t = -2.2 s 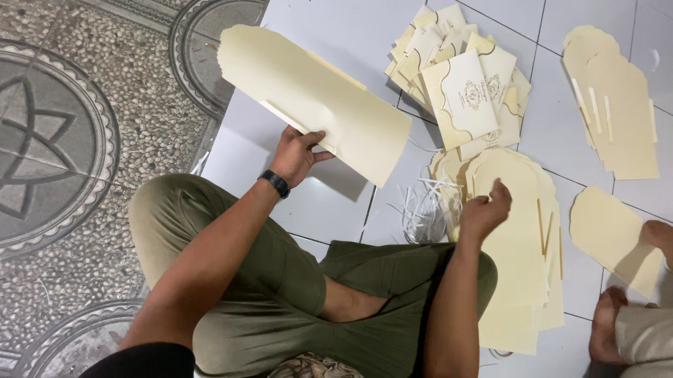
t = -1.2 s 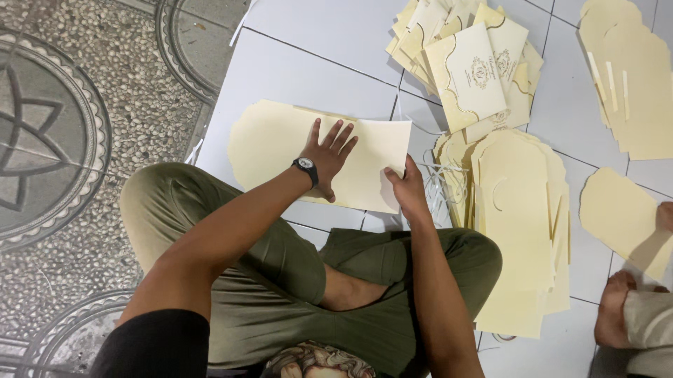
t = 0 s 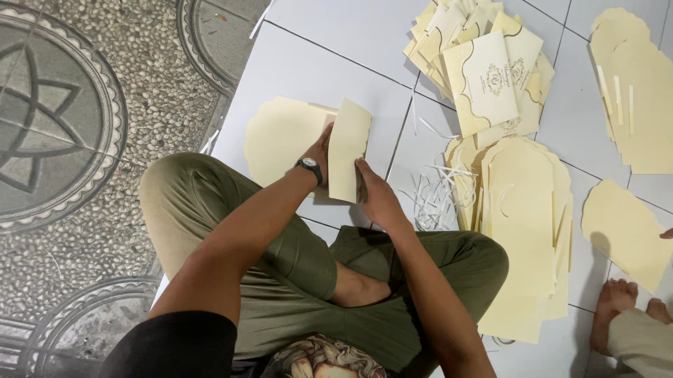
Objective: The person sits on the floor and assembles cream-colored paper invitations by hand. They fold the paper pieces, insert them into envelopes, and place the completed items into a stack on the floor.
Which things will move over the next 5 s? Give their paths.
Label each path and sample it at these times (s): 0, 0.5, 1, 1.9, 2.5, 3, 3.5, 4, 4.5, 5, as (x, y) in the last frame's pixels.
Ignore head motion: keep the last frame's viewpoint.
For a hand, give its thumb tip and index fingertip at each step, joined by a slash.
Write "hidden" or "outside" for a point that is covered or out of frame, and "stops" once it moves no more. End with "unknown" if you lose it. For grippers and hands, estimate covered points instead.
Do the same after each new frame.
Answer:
cream invitation envelope with gold print: (307, 147) (308, 148) (306, 149) (308, 156) (308, 152) (306, 153) (331, 125) (358, 140) stops
left hand: (337, 174)/(345, 152) (346, 169)/(348, 151) (323, 181)/(337, 139) (288, 148)/(305, 112) (343, 210)/(357, 144) (305, 207)/(337, 149) (328, 175)/(344, 151) (343, 186)/(374, 157) (372, 164)/(371, 168) (363, 165)/(357, 166)
right hand: (367, 192)/(358, 159) (356, 196)/(356, 164) (353, 201)/(360, 153) (351, 208)/(360, 135) (352, 208)/(361, 134) (350, 209)/(361, 135) (355, 191)/(363, 174) (373, 190)/(396, 171) (373, 177)/(379, 171) (374, 174)/(393, 151)

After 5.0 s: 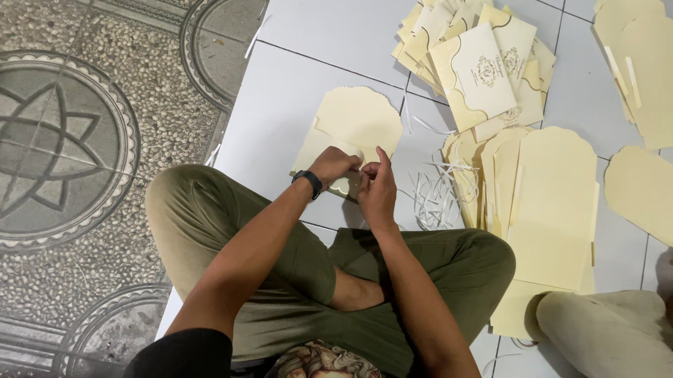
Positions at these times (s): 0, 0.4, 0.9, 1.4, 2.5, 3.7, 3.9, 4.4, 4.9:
cream invitation envelope with gold print: (348, 139) (348, 138) (350, 136) (348, 138) (349, 143) (324, 134) stops
left hand: (358, 168)/(353, 169) (358, 166)/(355, 170) (359, 166)/(352, 171) (359, 169)/(350, 174) (360, 165)/(359, 172) (340, 196)/(352, 157) (350, 190)/(346, 153) (357, 194)/(342, 150) (355, 195)/(340, 148)
right hand: (365, 175)/(381, 150) (365, 174)/(374, 152) (365, 176)/(375, 154) (362, 177)/(376, 148) (413, 181)/(411, 168) (356, 193)/(362, 154) (357, 195)/(364, 156) (356, 189)/(369, 153) (350, 176)/(371, 143)

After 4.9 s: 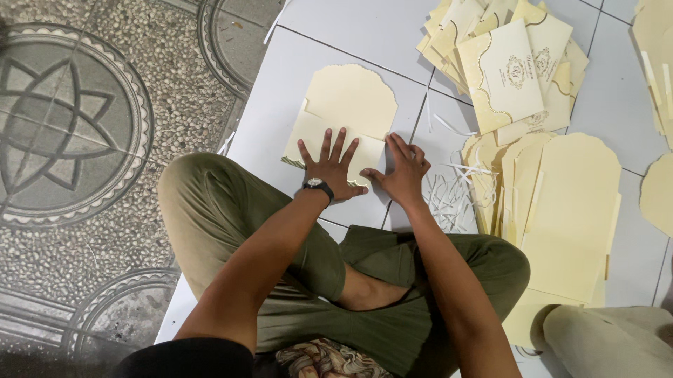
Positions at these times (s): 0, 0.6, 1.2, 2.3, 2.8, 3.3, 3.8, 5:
cream invitation envelope with gold print: (342, 123) (340, 117) (339, 119) (390, 152) (376, 176) (383, 181) (382, 172) (354, 132)
left hand: (368, 190)/(356, 140) (366, 188)/(369, 146) (366, 189)/(364, 144) (356, 130)/(357, 100) (352, 125)/(359, 119) (350, 123)/(356, 128) (383, 152)/(390, 143) (339, 171)/(350, 109)
right hand: (364, 170)/(389, 137) (365, 167)/(385, 135) (386, 136)/(396, 126) (421, 158)/(429, 143) (422, 168)/(420, 155) (428, 168)/(421, 160) (388, 162)/(394, 157) (347, 166)/(357, 119)

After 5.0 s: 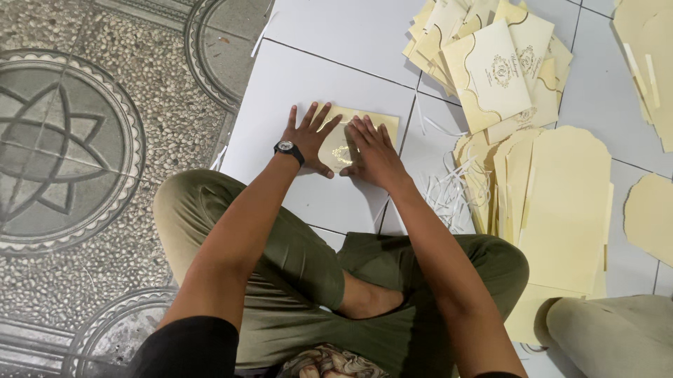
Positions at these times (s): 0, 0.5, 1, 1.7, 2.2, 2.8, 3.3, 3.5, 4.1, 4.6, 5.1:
cream invitation envelope with gold print: (345, 142) (350, 145) (347, 145) (382, 111) (491, 75) (481, 76) stops
cream scalloped envelope sheet: (565, 225) (565, 225) (565, 225) (565, 225) (565, 225) (578, 225) (430, 102) (347, 132) (323, 150) (307, 154) (317, 151)
left hand: (333, 180)/(340, 117) (316, 180)/(335, 116) (300, 176)/(326, 111) (357, 149)/(357, 127) (346, 190)/(349, 135) (344, 190)/(347, 137) (304, 81)/(353, 94) (250, 57)/(260, 65) (348, 195)/(355, 143) (349, 197)/(353, 137) (339, 146)/(329, 88)
right hand: (341, 174)/(348, 127) (376, 185)/(383, 125) (376, 184)/(388, 129) (400, 157)/(407, 146) (544, 97)/(545, 98) (547, 193)/(547, 192) (398, 168)/(395, 163) (354, 191)/(347, 189) (404, 170)/(422, 156) (372, 185)/(378, 177) (371, 180)/(377, 167)

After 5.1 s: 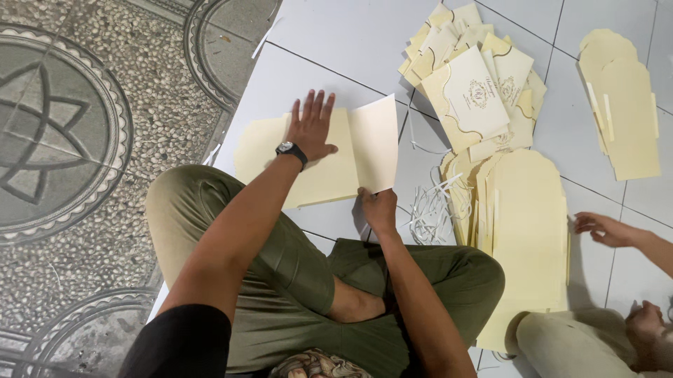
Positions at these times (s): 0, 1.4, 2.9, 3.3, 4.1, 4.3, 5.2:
cream scalloped envelope sheet: (316, 155) (315, 166) (309, 164) (303, 171) (318, 184) (316, 181) (314, 178)
left hand: (335, 152)/(331, 95) (346, 92)/(339, 108) (359, 165)/(350, 125) (343, 171)/(349, 139) (347, 185)/(353, 181) (355, 183)/(359, 181) (356, 188)/(360, 188)
right hand: (363, 188)/(369, 176) (365, 208)/(345, 176) (336, 221)/(352, 197) (324, 215)/(333, 193) (364, 190)/(364, 184) (366, 187)/(366, 181) (368, 190)/(368, 188)

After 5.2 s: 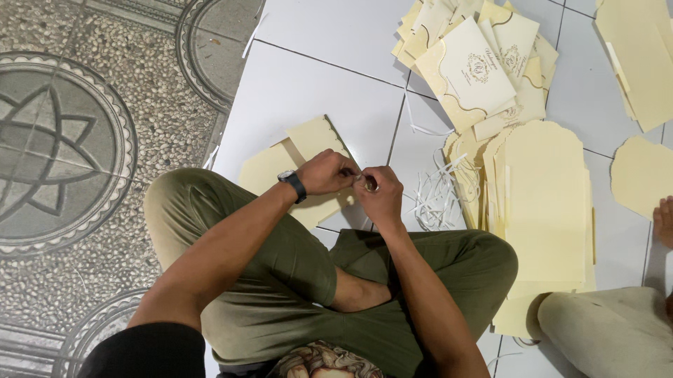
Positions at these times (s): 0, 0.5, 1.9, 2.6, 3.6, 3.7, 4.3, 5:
cream scalloped envelope sheet: (298, 170) (299, 171) (307, 177) (303, 159) (306, 157) (306, 156) (288, 156) (316, 146)
left hand: (352, 178)/(357, 177) (351, 173)/(351, 172) (349, 178)/(347, 176) (345, 166)/(346, 166) (342, 189)/(344, 186) (340, 191)/(342, 185) (341, 168)/(340, 139) (343, 179)/(352, 161)
right hand: (365, 179)/(364, 177) (373, 175)/(373, 173) (394, 180)/(385, 155) (353, 183)/(367, 160) (352, 184)/(364, 164) (351, 183)/(364, 163) (331, 212)/(330, 197) (360, 177)/(365, 166)

